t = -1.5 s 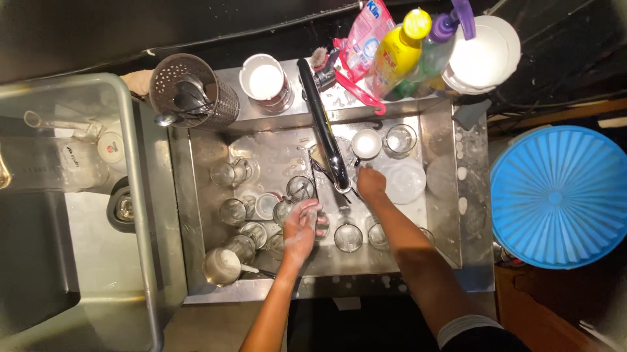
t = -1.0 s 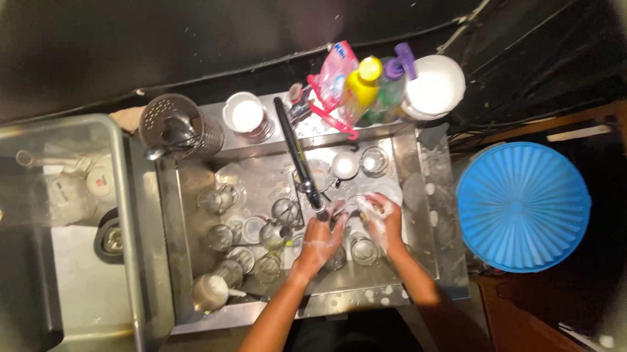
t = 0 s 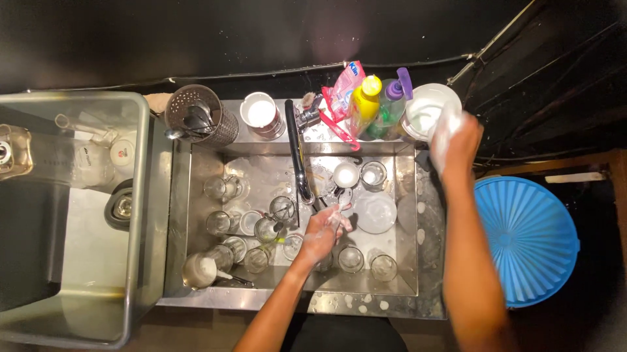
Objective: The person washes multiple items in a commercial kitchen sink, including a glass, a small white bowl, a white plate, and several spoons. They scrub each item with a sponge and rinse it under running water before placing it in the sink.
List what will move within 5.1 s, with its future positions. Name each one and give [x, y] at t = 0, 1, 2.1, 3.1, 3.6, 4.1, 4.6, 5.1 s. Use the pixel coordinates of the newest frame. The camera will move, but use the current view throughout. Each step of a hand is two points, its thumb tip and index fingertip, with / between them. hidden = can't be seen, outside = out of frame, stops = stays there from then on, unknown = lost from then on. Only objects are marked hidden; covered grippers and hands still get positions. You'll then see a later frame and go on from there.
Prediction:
yellow-brown sponge: [446, 132] [352, 201] [337, 208] [350, 222] [341, 238] [354, 220] [298, 213] [316, 209]
metal spoons: [343, 203] [310, 222] [326, 213] [329, 229] [335, 233] [324, 231] [284, 216] hidden
left hand: [339, 214]/[349, 207] [311, 236]/[313, 247] [316, 207]/[329, 201] [332, 227]/[340, 222] [315, 227]/[322, 242] [323, 227]/[321, 213] [277, 198]/[294, 199] [285, 198]/[301, 201]
right hand: [442, 113]/[440, 122] [341, 192]/[344, 199] [323, 212]/[321, 200] [340, 231]/[343, 224] [325, 246]/[321, 230] [326, 210]/[324, 211] [264, 224]/[277, 205] [290, 214]/[292, 210]

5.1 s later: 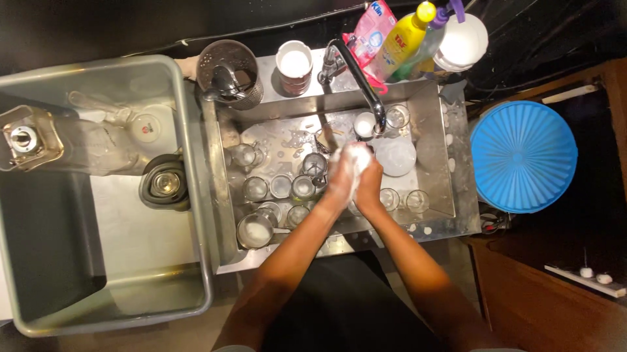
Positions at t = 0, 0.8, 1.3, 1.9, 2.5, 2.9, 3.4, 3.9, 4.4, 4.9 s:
yellow-brown sponge: [360, 158] [371, 166] [385, 168] [422, 178] [489, 64] [460, 43] stops
metal spoons: hidden hidden hidden [371, 164] [360, 169] [347, 168] [325, 176] [326, 157] [400, 122] [335, 153]
blue faucet lever: hidden hidden hidden hidden hidden hidden [362, 56] [362, 52] [362, 52] [370, 70]
left hand: [348, 145]/[362, 147] [352, 146]/[367, 155] [369, 155]/[382, 159] [373, 161]/[382, 162] [365, 175]/[365, 176] [352, 178]/[353, 172] [330, 183]/[330, 176] [330, 164]/[327, 156] [380, 134]/[384, 128] [338, 155]/[347, 157]
right hand: [350, 162]/[349, 159] [365, 163]/[364, 160] [377, 174]/[376, 170] [409, 184]/[400, 172] [482, 56]/[487, 53] [390, 98]/[388, 78] [358, 78]/[356, 69] [344, 123]/[345, 128] [398, 117]/[404, 107] [370, 88]/[369, 86]

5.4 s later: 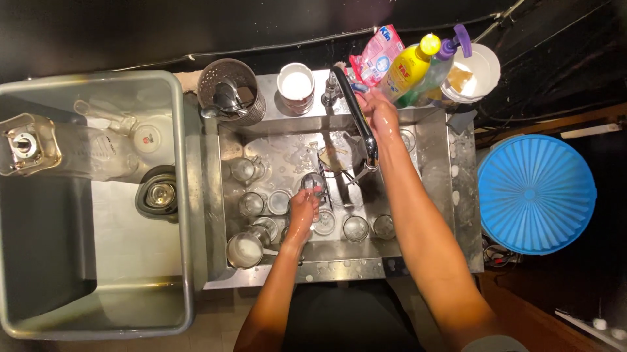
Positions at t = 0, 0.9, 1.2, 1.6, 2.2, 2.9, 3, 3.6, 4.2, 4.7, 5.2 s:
metal spoons: [310, 188] [335, 175] [358, 170] [362, 181] [361, 167] [354, 167] [353, 168] [347, 168] [354, 160] [328, 157] [366, 181]
left hand: [311, 190]/[320, 192] [331, 173]/[345, 178] [353, 157]/[367, 168] [359, 139]/[374, 152] [332, 140]/[354, 154] [387, 123]/[392, 155] [390, 134]/[388, 164] [347, 162]/[350, 186] [347, 151]/[357, 168] [314, 151]/[341, 164] [357, 148]/[370, 170]
right hand: [366, 110]/[368, 86] [358, 132]/[351, 132] [355, 156]/[356, 166] [357, 162]/[359, 150] [351, 146]/[349, 140] [394, 135]/[389, 131] [404, 130]/[399, 129] [349, 159]/[344, 155] [352, 149]/[350, 144] [320, 142]/[334, 143] [360, 146]/[365, 154]

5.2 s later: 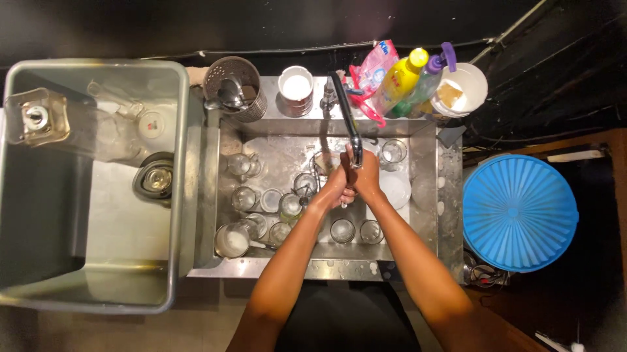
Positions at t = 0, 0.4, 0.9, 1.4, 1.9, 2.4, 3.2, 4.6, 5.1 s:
metal spoons: [346, 184] [342, 179] [336, 173] [321, 182] [318, 177] [217, 104] hidden hidden hidden
long metal spoon: hidden hidden hidden hidden hidden hidden [302, 199] [326, 180] [352, 168]
left hand: [340, 151]/[352, 174] [363, 149]/[365, 170] [331, 155]/[342, 171] [322, 181]/[330, 186] [309, 194]/[319, 194] [256, 215]/[262, 208] [260, 210]/[266, 207] [324, 181]/[328, 195] [354, 150]/[352, 159]
right hand: [343, 149]/[348, 158] [374, 139]/[368, 139] [334, 158]/[333, 153] [325, 164]/[321, 156] [326, 159]/[327, 167] [247, 105]/[250, 91] [299, 197]/[309, 190] [329, 160]/[322, 158] [351, 160]/[349, 149]

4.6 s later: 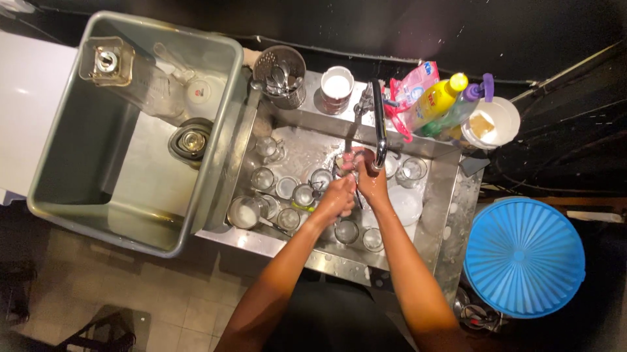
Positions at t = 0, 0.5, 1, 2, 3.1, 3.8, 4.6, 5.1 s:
long metal spoon: [354, 176] [381, 171] [381, 176] [366, 181] [360, 179] [361, 171] [377, 187] [358, 178]
left hand: [351, 176]/[351, 191] [387, 155]/[382, 164] [380, 180]/[374, 194] [350, 195]/[352, 209] [351, 204]/[358, 210] [347, 175]/[358, 182] [385, 171]/[394, 171] [361, 153]/[369, 144]
right hand: [362, 157]/[356, 154] [383, 162]/[383, 152] [397, 157]/[396, 150] [383, 157]/[372, 159] [363, 161]/[358, 160] [362, 163]/[353, 165] [370, 198]/[366, 196] [360, 162]/[357, 172]

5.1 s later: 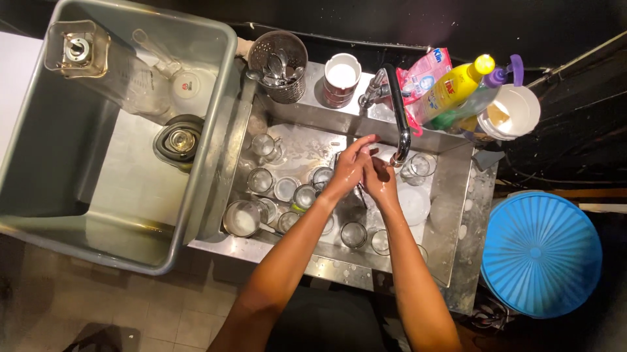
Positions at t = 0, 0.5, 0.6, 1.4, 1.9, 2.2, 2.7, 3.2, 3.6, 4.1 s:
long metal spoon: [364, 176] [369, 166] [372, 166] [365, 170] [372, 174] [367, 177] [360, 179] [363, 183] [365, 187] [368, 191]
left hand: [367, 149]/[374, 139] [364, 165]/[374, 173] [368, 168]/[376, 185] [363, 165]/[366, 187] [356, 190]/[353, 205] [353, 190]/[352, 207] [334, 194]/[339, 202] [340, 199]/[347, 203] [356, 213]/[362, 215] [360, 221]/[365, 225]
right hand: [366, 159]/[363, 170] [373, 143]/[371, 141] [379, 140]/[374, 139] [372, 157]/[370, 153] [384, 153]/[383, 150] [380, 151]/[376, 151] [386, 163]/[381, 156] [390, 159]/[383, 154] [380, 151]/[377, 152] [375, 176]/[378, 153]

